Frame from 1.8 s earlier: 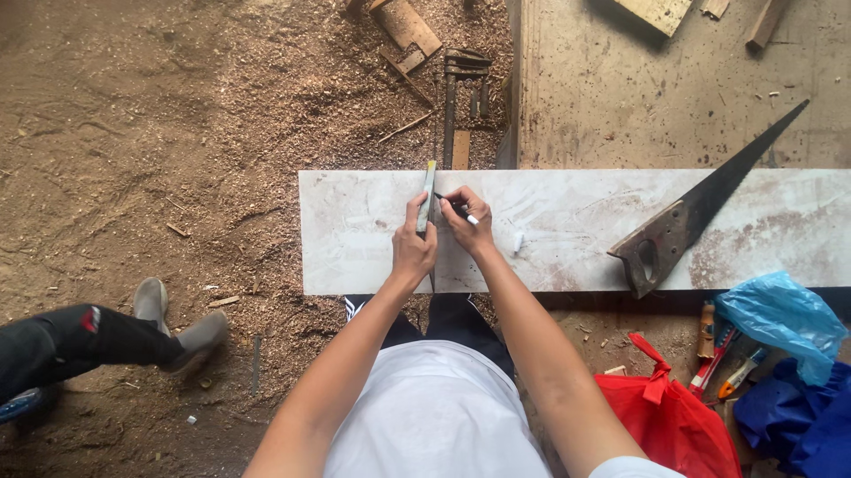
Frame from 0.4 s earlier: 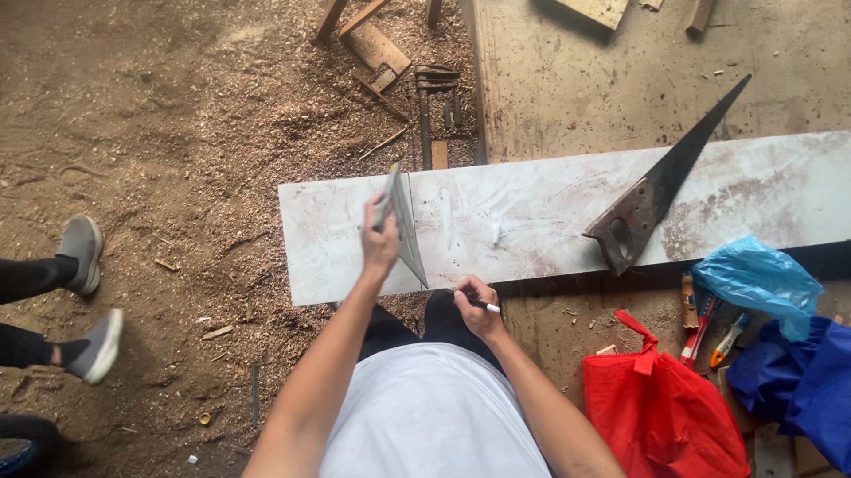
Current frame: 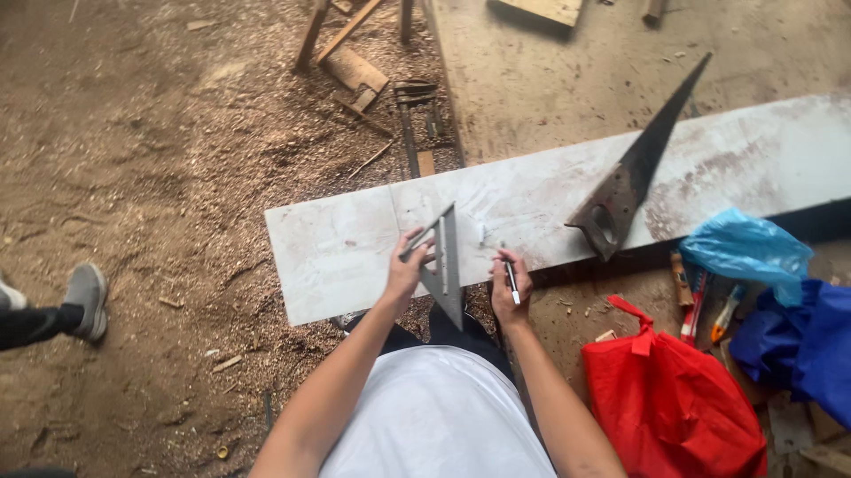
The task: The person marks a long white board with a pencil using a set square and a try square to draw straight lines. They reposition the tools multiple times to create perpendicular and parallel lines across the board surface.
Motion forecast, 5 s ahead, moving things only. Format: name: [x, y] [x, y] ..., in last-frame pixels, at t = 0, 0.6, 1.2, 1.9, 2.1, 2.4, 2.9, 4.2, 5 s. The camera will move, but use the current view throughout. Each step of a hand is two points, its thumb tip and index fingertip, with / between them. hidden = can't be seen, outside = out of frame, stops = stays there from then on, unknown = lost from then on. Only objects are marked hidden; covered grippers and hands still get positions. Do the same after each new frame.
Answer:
hand saw with wooden handle: [633, 173] [633, 173] [633, 178] [659, 169] [618, 172] [522, 179] [416, 210] [371, 213] [381, 216]
triangular metal set square: [441, 259] [543, 264] [566, 274] stops
black marker pen with white end: [512, 281] [566, 313] [569, 239] hidden hidden hidden hidden hidden hidden
left hand: [424, 245]/[423, 228] [532, 255]/[529, 238] [494, 246]/[493, 232] [544, 234]/[545, 216] [488, 225]/[488, 208] [450, 227]/[449, 210] [290, 251]/[253, 247] [285, 243]/[278, 246] [288, 243]/[280, 247]
right hand: [498, 263]/[497, 254] [570, 319]/[604, 285] [569, 246]/[594, 223] [625, 212]/[625, 225] [596, 224]/[583, 242] [527, 238]/[519, 250] [450, 281]/[453, 295] [384, 274]/[395, 292] [399, 277]/[399, 296]

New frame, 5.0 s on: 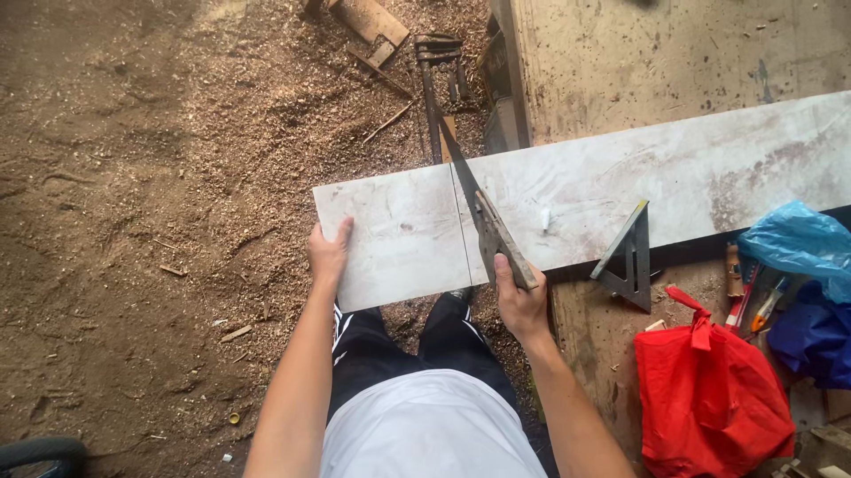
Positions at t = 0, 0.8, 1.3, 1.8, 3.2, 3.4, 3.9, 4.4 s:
hand saw with wooden handle: [471, 189] [599, 169] [694, 170] [665, 180] stops
black marker pen with white end: hidden hidden hidden hidden [520, 166] [515, 162] [470, 120] [465, 124]
small white marker cap: [545, 219] [545, 219] [545, 219] [552, 197] hidden hidden [416, 161] hidden
left hand: [352, 216]/[338, 220] [579, 235]/[579, 219] [647, 231]/[646, 211] [601, 204]/[582, 190] [450, 172]/[457, 164] [429, 159]/[433, 147] [438, 162]/[432, 148] [439, 163]/[433, 159]
right hand: [500, 256]/[495, 274] [583, 253]/[588, 259] [659, 265]/[678, 242] [672, 253]/[669, 263] [522, 174]/[513, 162] [505, 159]/[506, 140] [454, 131]/[455, 137] [450, 134]/[451, 140]

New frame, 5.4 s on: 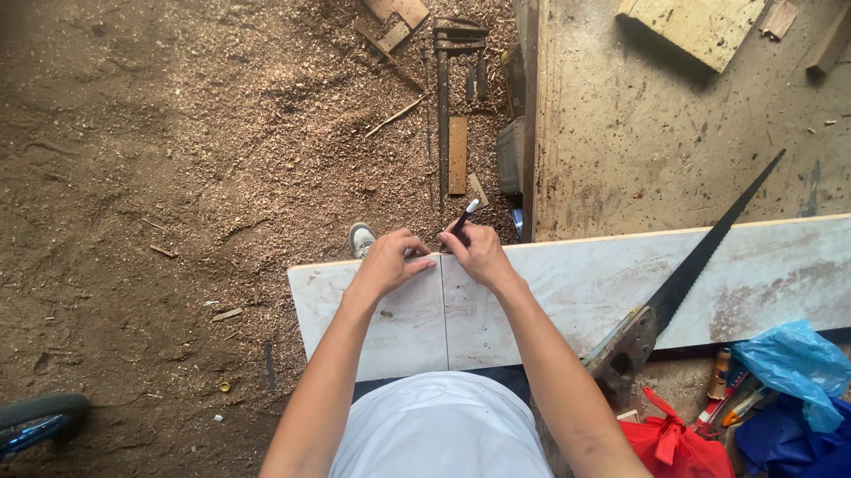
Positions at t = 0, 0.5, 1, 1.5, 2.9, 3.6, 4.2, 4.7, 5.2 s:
hand saw with wooden handle: [668, 297] [668, 297] [668, 297] [668, 297] [668, 297] [668, 297] [649, 273] [741, 323] [784, 364]
triangular metal set square: hidden hidden hidden hidden hidden hidden [568, 330] [614, 335] [657, 352]
black marker pen with white end: [463, 220] [464, 220] [468, 220] [469, 220] [495, 261] [566, 362] [592, 332] [632, 378] [671, 422]
left hand: [432, 265]/[426, 252] [433, 265]/[425, 253] [433, 266]/[425, 253] [432, 266]/[425, 253] [427, 252]/[431, 243] [537, 323]/[535, 315] [560, 317]/[562, 328] [602, 345]/[579, 334] [666, 352]/[640, 341]
right hand: [444, 235]/[447, 235] [445, 234]/[447, 235] [448, 232]/[448, 235] [447, 234]/[448, 237] [474, 254]/[473, 240] [565, 362]/[560, 349] [581, 340]/[611, 330] [693, 392]/[712, 394] [693, 413]/[686, 414]

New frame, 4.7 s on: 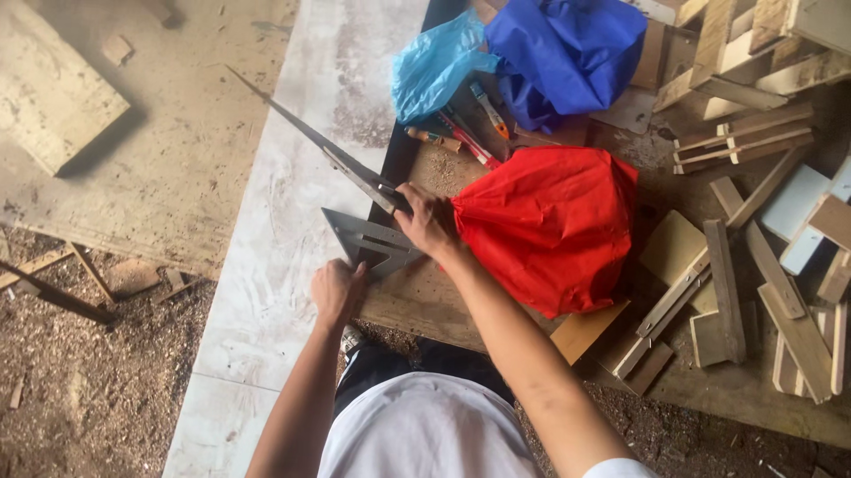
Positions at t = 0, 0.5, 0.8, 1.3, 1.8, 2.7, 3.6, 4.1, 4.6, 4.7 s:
hand saw with wooden handle: [335, 153] [413, 102] [474, 113] [578, 136] [591, 127] [553, 133] [553, 133] [576, 131] [564, 129] [563, 135]
triangular metal set square: [370, 244] [380, 216] [388, 159] [474, 136] [508, 147] [489, 156] [495, 127] [476, 121] [471, 126] [475, 130]
black marker pen with white end: [386, 253] [447, 226] [486, 208] [533, 221] [534, 192] [563, 191] [585, 186] [511, 192] [500, 207] [500, 213]
red fabric bag: [548, 226] [548, 226] [548, 226] [548, 226] [548, 226] [491, 149] [518, 128] stops
left hand: [366, 262]/[351, 280] [369, 214]/[363, 230] [388, 174]/[392, 187] [493, 177]/[478, 186] [493, 145]/[478, 146] [457, 185]/[434, 185] [464, 138]/[447, 153] [425, 142]/[410, 155] [454, 176]/[435, 181] [459, 177]/[447, 180]
right hand: [394, 208]/[398, 191] [437, 203]/[445, 206] [478, 208]/[489, 207] [534, 238]/[542, 223] [522, 210]/[548, 192] [554, 193]/[559, 205] [569, 183]/[578, 190] [501, 200]/[521, 196] [491, 215]/[500, 214] [488, 220]/[498, 219]

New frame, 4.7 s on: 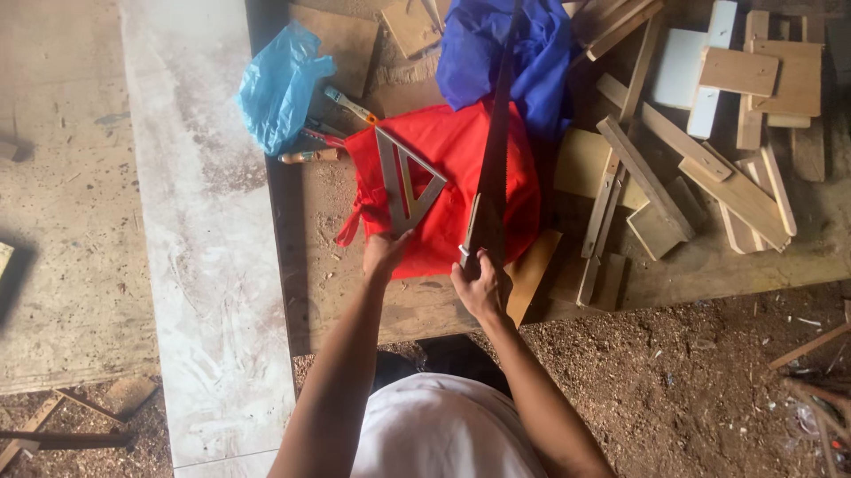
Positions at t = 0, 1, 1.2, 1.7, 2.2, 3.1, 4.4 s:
hand saw with wooden handle: [493, 162] [284, 246] stops
triangular metal set square: [407, 182] [270, 272] [274, 275] [262, 276] stops
black marker pen with white end: [465, 254] [338, 322] [403, 249] [524, 245] [556, 239] [676, 256] hidden
red fabric bag: [444, 190] [444, 190] [492, 230] [495, 210] [488, 205] [544, 201] [625, 159]
left hand: [413, 230]/[403, 235] [301, 323]/[297, 346] [321, 318]/[316, 332] [423, 244]/[417, 258] [447, 227]/[444, 228] [505, 235]/[494, 237] [589, 178]/[581, 185]
right hand: [455, 266]/[465, 258] [343, 329]/[353, 305] [399, 276]/[414, 249] [516, 261]/[524, 244] [539, 255]/[542, 224] [629, 249]/[650, 237] [695, 207]/[685, 211]

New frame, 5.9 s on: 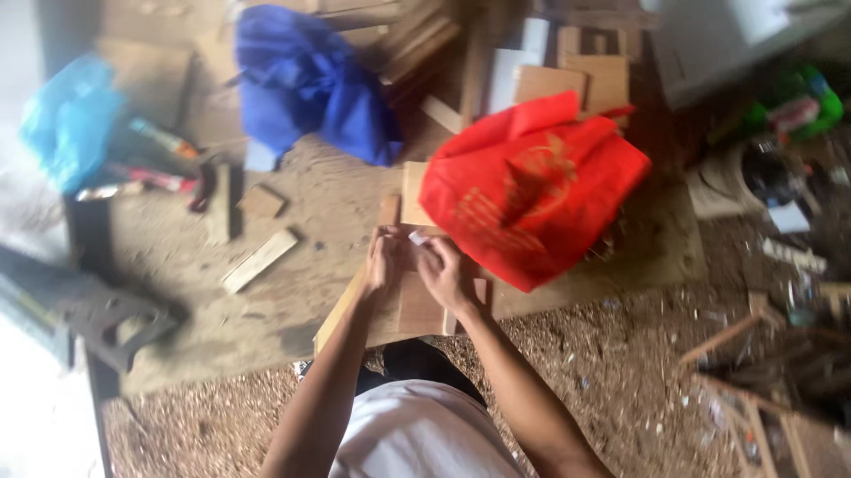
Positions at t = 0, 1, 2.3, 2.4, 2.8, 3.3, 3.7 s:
hand saw with wooden handle: [47, 292] [50, 371] [104, 327] [115, 320] [188, 270] [253, 235] [252, 271]
triangular metal set square: [37, 325] [37, 325] [78, 361] [62, 363] [105, 306] [233, 278] [216, 310]
black marker pen with white end: [422, 242] [152, 385] [191, 387] [198, 384] [235, 338] [287, 307] [202, 366]
left hand: [383, 239]/[395, 235] outside/[92, 476] [135, 398]/[102, 382] [110, 393]/[85, 378] [140, 333]/[152, 328] [241, 300]/[237, 297] [136, 388]/[133, 379]
right hand: [421, 256]/[423, 240] [153, 395]/[166, 389] [181, 388]/[197, 395] [188, 383]/[205, 390] [227, 337]/[243, 339] [277, 311]/[295, 311] [192, 367]/[208, 363]

